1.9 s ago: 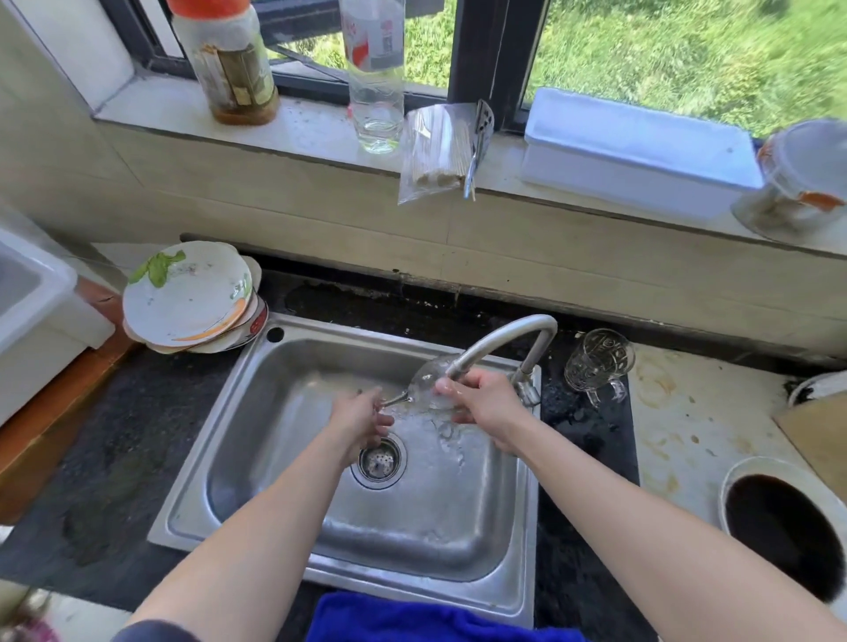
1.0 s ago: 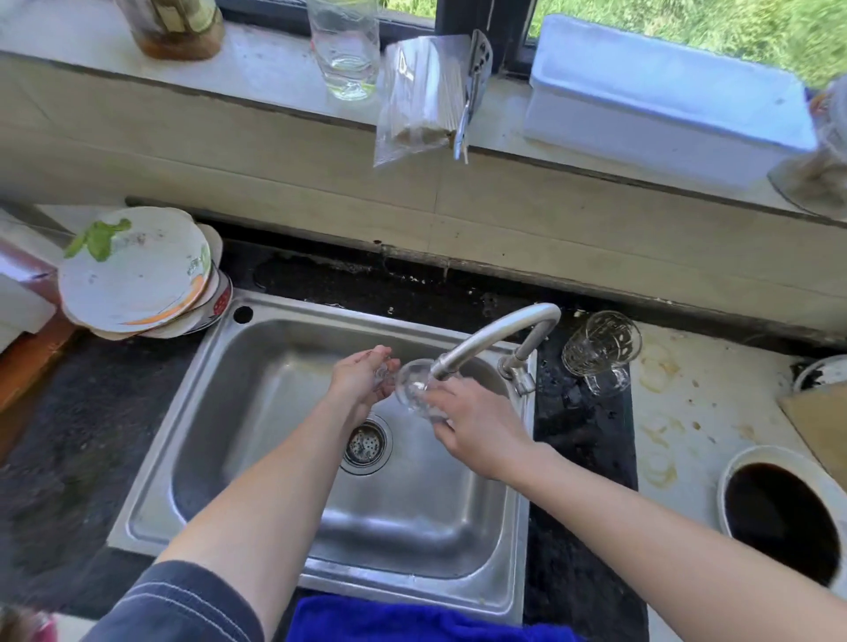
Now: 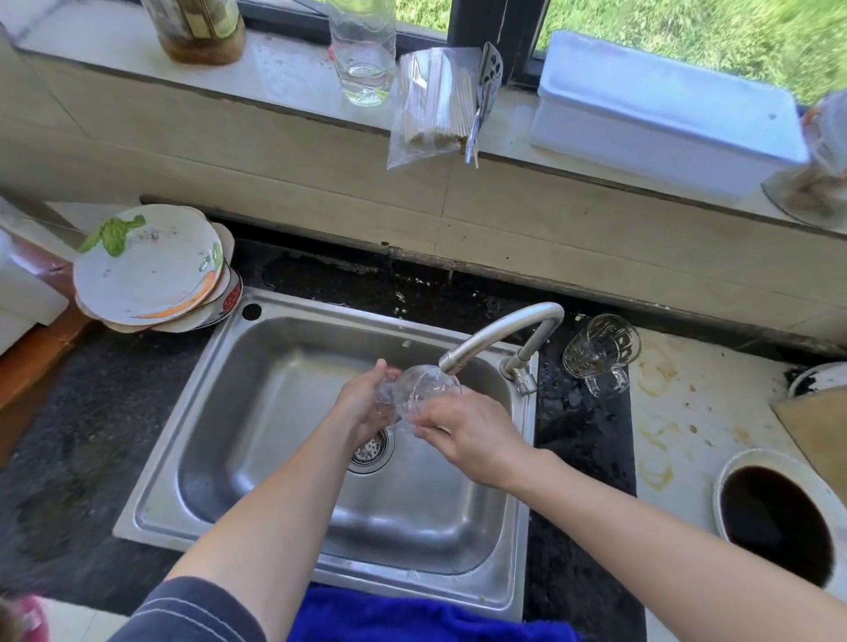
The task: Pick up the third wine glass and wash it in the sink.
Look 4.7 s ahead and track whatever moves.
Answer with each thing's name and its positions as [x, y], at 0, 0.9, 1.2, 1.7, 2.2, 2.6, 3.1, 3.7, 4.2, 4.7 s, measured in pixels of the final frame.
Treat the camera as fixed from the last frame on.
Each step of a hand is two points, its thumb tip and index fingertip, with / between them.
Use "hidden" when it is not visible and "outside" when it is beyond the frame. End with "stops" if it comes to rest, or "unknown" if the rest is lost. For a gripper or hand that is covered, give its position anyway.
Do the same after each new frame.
clear stemmed wine glass: [420, 393] [421, 406] [422, 394] [437, 392] [416, 396] [414, 400] [416, 404] [429, 414] [476, 398] [436, 388]
left hand: [389, 364]/[403, 380] [389, 399]/[391, 400] [390, 400]/[393, 403] [395, 385]/[392, 388] [377, 382]/[383, 387] [388, 397]/[390, 398] [379, 422]/[384, 431] [369, 409]/[367, 411] [454, 383]/[441, 389] [382, 367]/[378, 378]
right hand: [410, 430]/[405, 428] [417, 441]/[417, 420] [407, 412]/[404, 398] [424, 397]/[421, 395] [430, 425]/[422, 415] [397, 431]/[399, 430] [384, 425]/[401, 434] [444, 375]/[456, 372] [462, 425]/[476, 374] [446, 371]/[455, 367]

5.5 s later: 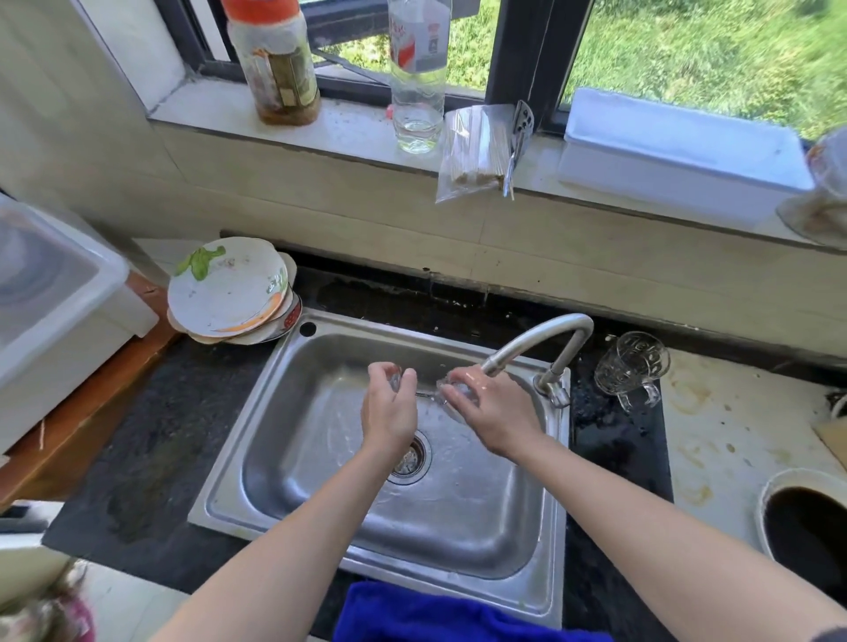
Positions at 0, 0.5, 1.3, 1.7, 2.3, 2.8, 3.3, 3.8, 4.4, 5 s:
clear stemmed wine glass: [451, 394] [462, 382] [465, 394] [469, 401] [470, 409] [478, 400] [530, 412] [537, 418] [546, 417] [506, 413]
left hand: [408, 368]/[400, 372] [417, 407]/[419, 413] [424, 405]/[410, 413] [419, 421]/[410, 429] [418, 398]/[411, 403] [427, 371]/[427, 366] [512, 384]/[507, 390] [495, 373]/[504, 391] [503, 380]/[506, 371] [491, 384]/[500, 375]
right hand: [441, 388]/[449, 387] [460, 364]/[472, 350] [496, 358]/[475, 375] [505, 359]/[479, 375] [467, 374]/[479, 380] [493, 388]/[493, 390] [520, 434]/[535, 386] [534, 442]/[536, 394] [574, 415]/[560, 428] [532, 428]/[531, 409]

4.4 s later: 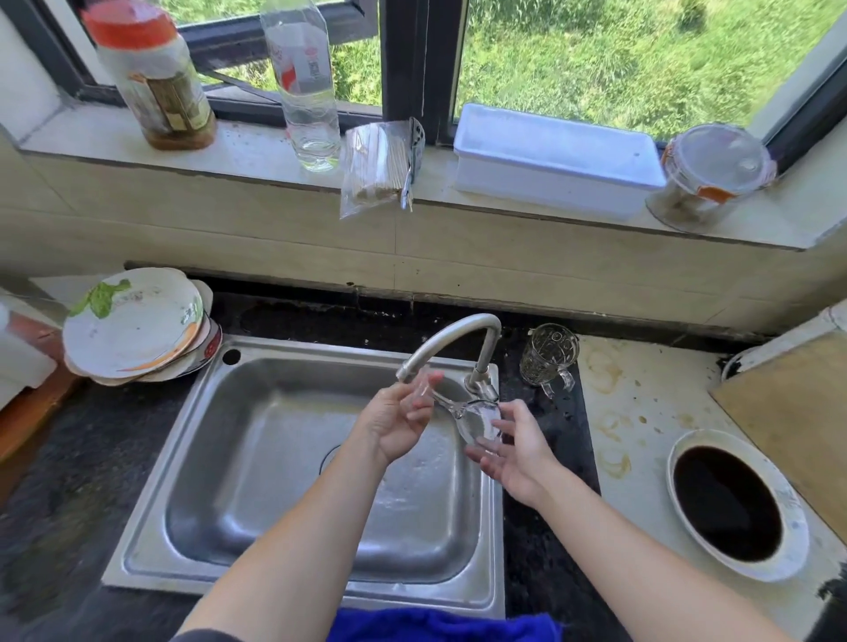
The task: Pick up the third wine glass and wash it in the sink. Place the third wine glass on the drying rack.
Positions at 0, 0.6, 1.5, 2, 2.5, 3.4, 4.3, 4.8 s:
clear stemmed wine glass: [468, 414] [429, 417] [378, 413] [461, 436] outside hidden hidden hidden
left hand: [424, 384]/[426, 376] [411, 390]/[419, 380] [284, 406]/[293, 399] [362, 436]/[370, 443] [669, 573]/[661, 571] outside unknown
right hand: [494, 409]/[484, 423] [459, 427]/[459, 408] [387, 375]/[385, 382] [456, 413]/[461, 415] [837, 637]/outside unknown

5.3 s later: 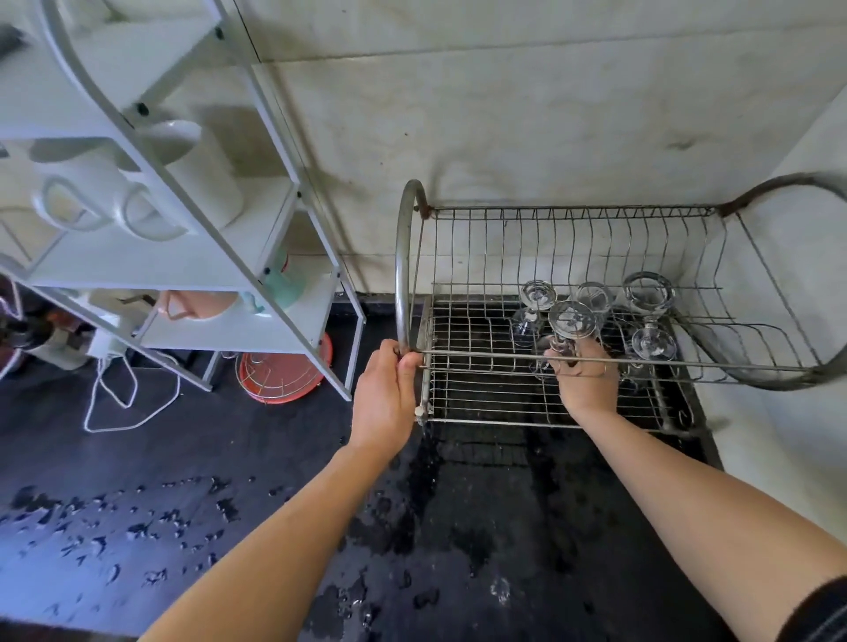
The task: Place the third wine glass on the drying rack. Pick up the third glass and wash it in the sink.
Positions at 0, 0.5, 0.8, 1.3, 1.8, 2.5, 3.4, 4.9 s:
clear stemmed wine glass: [561, 340] [531, 368] hidden hidden hidden hidden hidden hidden
left hand: [410, 349]/[414, 362] [224, 476]/[224, 475] outside outside outside outside outside outside
right hand: [547, 350]/[558, 349] [341, 455]/[348, 451] [108, 520]/[119, 503] outside outside outside outside outside

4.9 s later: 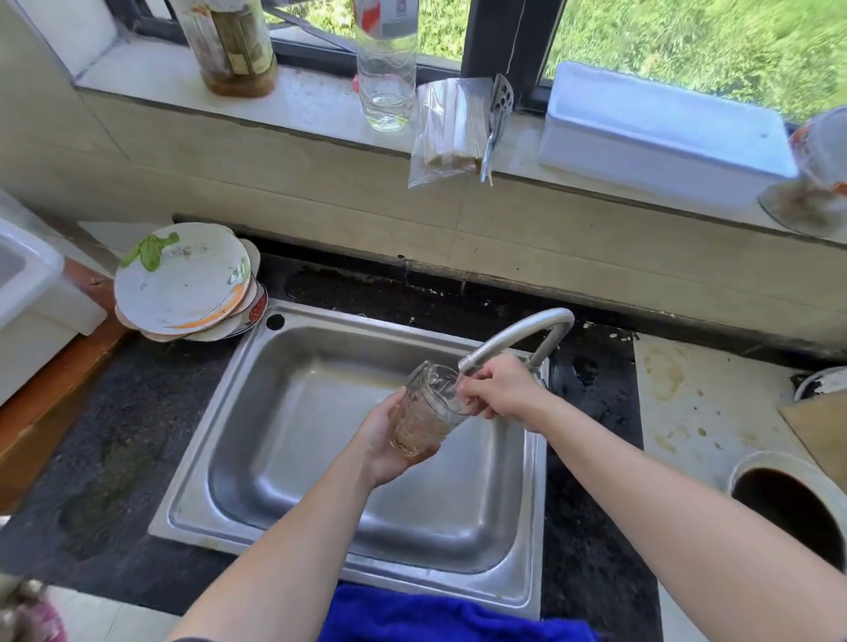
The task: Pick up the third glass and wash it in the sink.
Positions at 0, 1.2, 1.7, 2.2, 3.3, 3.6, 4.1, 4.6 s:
clear glass mug with handle: [427, 410] [432, 412] [431, 418] [435, 408] [447, 380] [440, 365] [457, 365] [454, 368]
left hand: [413, 394]/[439, 408] [424, 392]/[448, 408] [405, 371]/[426, 391] [409, 390]/[414, 395] [415, 355]/[420, 373] [404, 349]/[407, 357] [430, 383]/[442, 381] [420, 387]/[430, 390]
right hand: [463, 390]/[464, 402] [465, 386]/[467, 398] [466, 410]/[463, 415] [459, 425]/[445, 437] [476, 411]/[466, 390] [479, 409]/[465, 383] [480, 410]/[462, 397] [474, 389]/[445, 367]

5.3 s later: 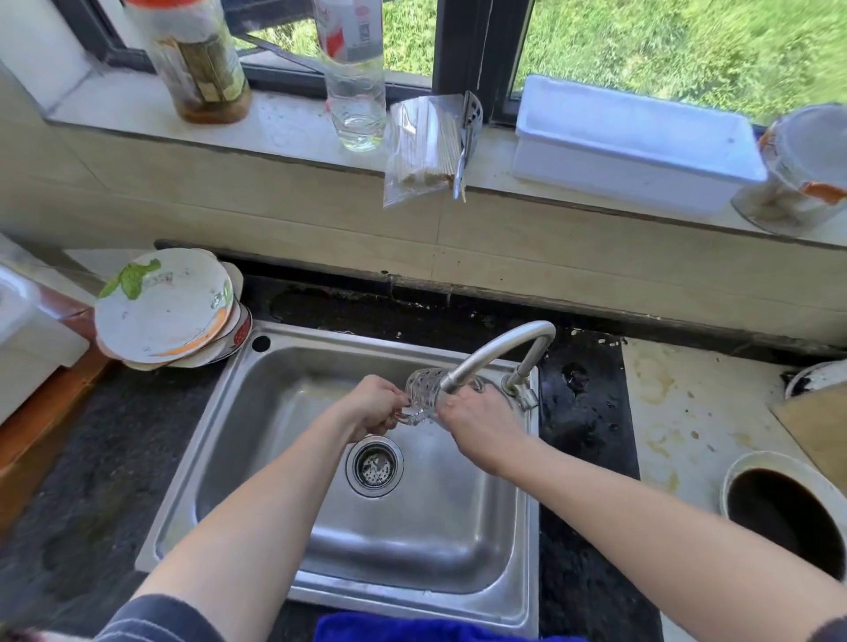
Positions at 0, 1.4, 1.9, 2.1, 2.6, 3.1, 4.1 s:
clear glass mug with handle: [430, 394] [419, 396] [412, 409] [408, 413] [404, 407] [403, 413] [445, 416]
left hand: [401, 404]/[407, 410] [406, 378]/[417, 394] [412, 393]/[416, 405] [404, 387]/[416, 405] [392, 384]/[408, 398] [387, 401]/[405, 416] [422, 370]/[435, 397]
right hand: [457, 410]/[436, 397] [422, 426]/[426, 424] [443, 455]/[419, 445] [443, 443]/[426, 442] [439, 433]/[420, 424] [420, 435]/[411, 395] [457, 392]/[451, 405]

